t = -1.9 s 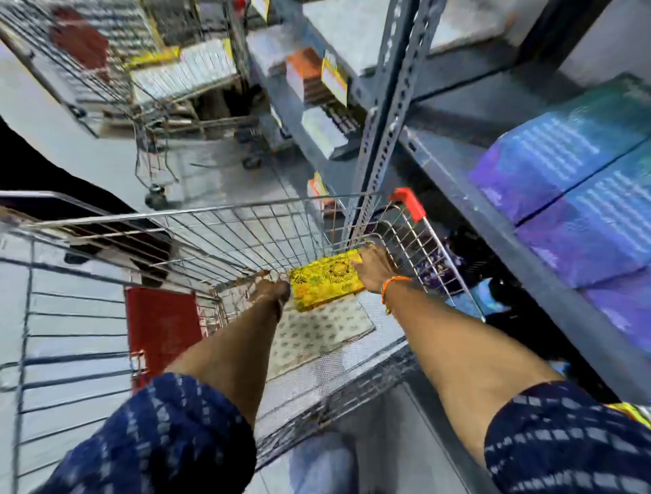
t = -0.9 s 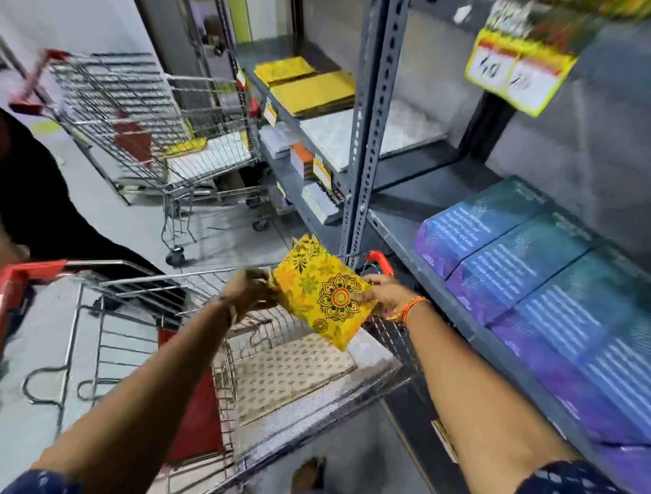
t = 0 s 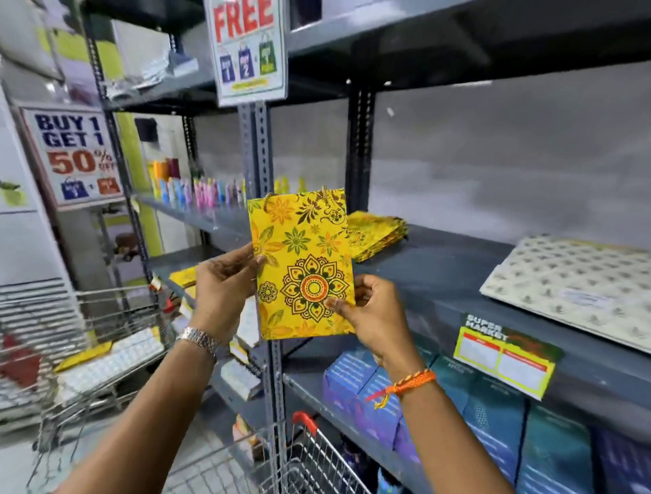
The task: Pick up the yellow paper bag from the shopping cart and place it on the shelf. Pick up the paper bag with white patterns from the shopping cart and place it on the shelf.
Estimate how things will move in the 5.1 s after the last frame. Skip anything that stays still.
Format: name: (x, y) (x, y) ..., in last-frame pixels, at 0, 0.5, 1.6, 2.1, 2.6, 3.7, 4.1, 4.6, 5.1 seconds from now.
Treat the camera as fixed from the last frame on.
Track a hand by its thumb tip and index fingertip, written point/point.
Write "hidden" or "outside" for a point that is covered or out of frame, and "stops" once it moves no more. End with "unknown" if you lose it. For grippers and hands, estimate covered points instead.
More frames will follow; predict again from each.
yellow floral paper bag: (303, 265) (358, 214) (353, 226) stops
cream paper bag with gold motifs: outside outside outside outside outside (219, 435) (244, 332) (365, 254) (581, 239)
left hand: (265, 258)/(269, 246) (325, 204)/(332, 200) (269, 278)/(271, 262) outside outside (161, 441)/(146, 436) (185, 303)/(201, 300) (304, 235)/(322, 238) (487, 229)/(490, 217)
right hand: (327, 294)/(337, 293) (364, 227)/(381, 229) (312, 248)/(326, 221) (262, 441)/(254, 433) outside (289, 418)/(290, 414) (311, 350)/(318, 349) (440, 303)/(441, 304) outside

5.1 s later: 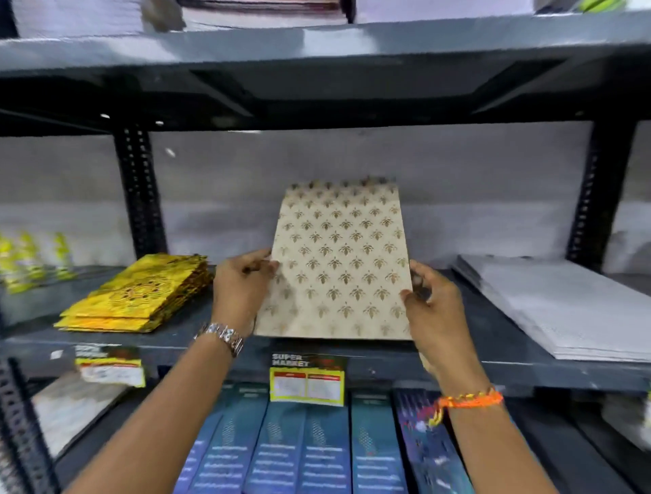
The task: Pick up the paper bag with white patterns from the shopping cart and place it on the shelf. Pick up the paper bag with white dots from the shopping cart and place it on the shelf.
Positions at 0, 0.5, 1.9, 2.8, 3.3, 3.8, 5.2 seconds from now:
cream paper bag with gold motifs: (339, 262) (354, 285) hidden hidden hidden hidden (312, 290)
white dotted paper bag: outside outside outside outside outside outside (468, 291)
left hand: (277, 264)/(277, 253) (301, 282)/(306, 284) outside outside unknown
right hand: (407, 295)/(395, 261) (416, 302)/(412, 307) outside outside outside outside (567, 289)/(562, 278)

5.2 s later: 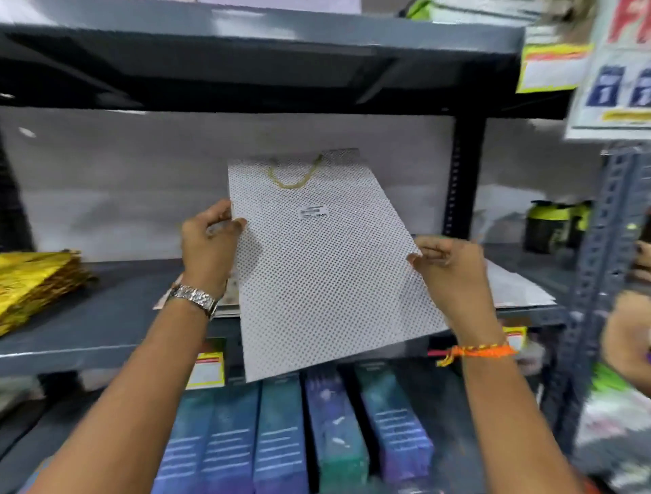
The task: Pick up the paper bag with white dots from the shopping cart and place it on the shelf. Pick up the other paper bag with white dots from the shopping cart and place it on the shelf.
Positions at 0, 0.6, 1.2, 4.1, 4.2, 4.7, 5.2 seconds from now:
white dotted paper bag: (328, 265) (441, 259) (437, 268) hidden hidden hidden hidden
left hand: (240, 225)/(242, 208) (369, 250)/(370, 230) (372, 259)/(376, 244) outside outside unknown
right hand: (407, 256)/(403, 247) (485, 257)/(511, 264) (473, 266)/(488, 268) outside outside outside outside

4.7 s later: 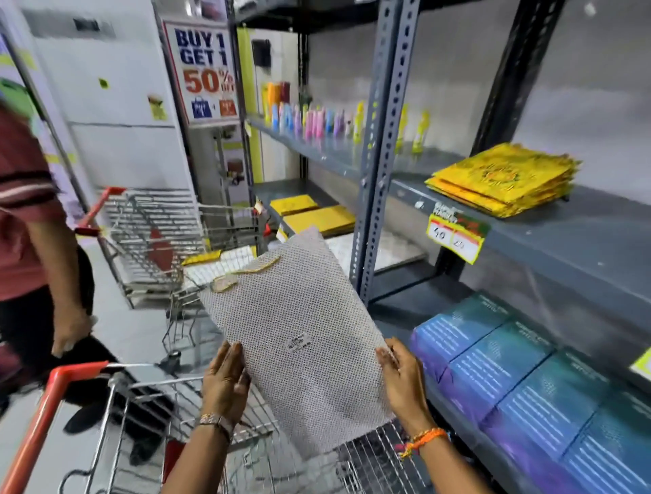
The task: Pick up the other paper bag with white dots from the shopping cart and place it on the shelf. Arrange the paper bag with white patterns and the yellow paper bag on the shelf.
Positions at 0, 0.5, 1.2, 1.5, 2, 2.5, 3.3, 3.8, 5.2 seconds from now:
white dotted paper bag: (303, 341) (342, 297) outside outside hidden hidden hidden hidden hidden
left hand: (238, 352)/(232, 340) (270, 275)/(267, 258) (526, 158)/(525, 131) outside unknown
right hand: (379, 347)/(380, 357) (417, 323)/(418, 339) outside unknown

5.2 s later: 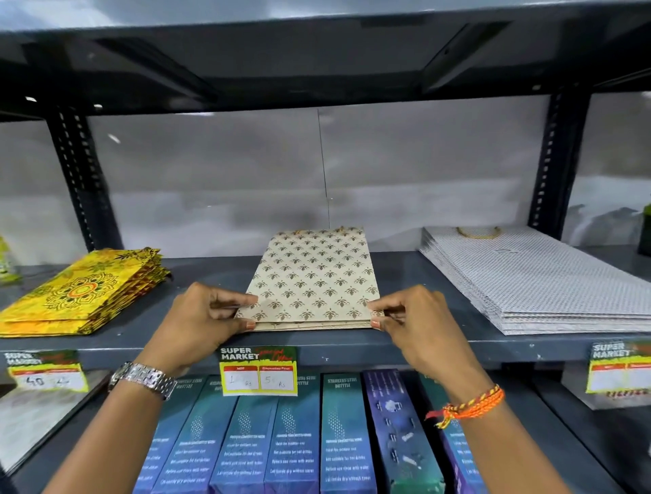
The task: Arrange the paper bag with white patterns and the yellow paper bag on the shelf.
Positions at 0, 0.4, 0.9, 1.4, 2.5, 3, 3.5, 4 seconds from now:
left hand: (253, 329)/(257, 303) (250, 336)/(253, 308) (249, 334)/(249, 300) outside (9, 333)/(16, 301) (10, 326)/(6, 299) (2, 337)/outside (4, 332)/(11, 304)
right hand: (376, 319)/(368, 303) (377, 320)/(369, 303) (376, 318)/(368, 293) (100, 337)/(124, 303) (83, 326)/(101, 302) (95, 326)/(118, 292) (76, 339)/(108, 296) (77, 329)/(93, 311)

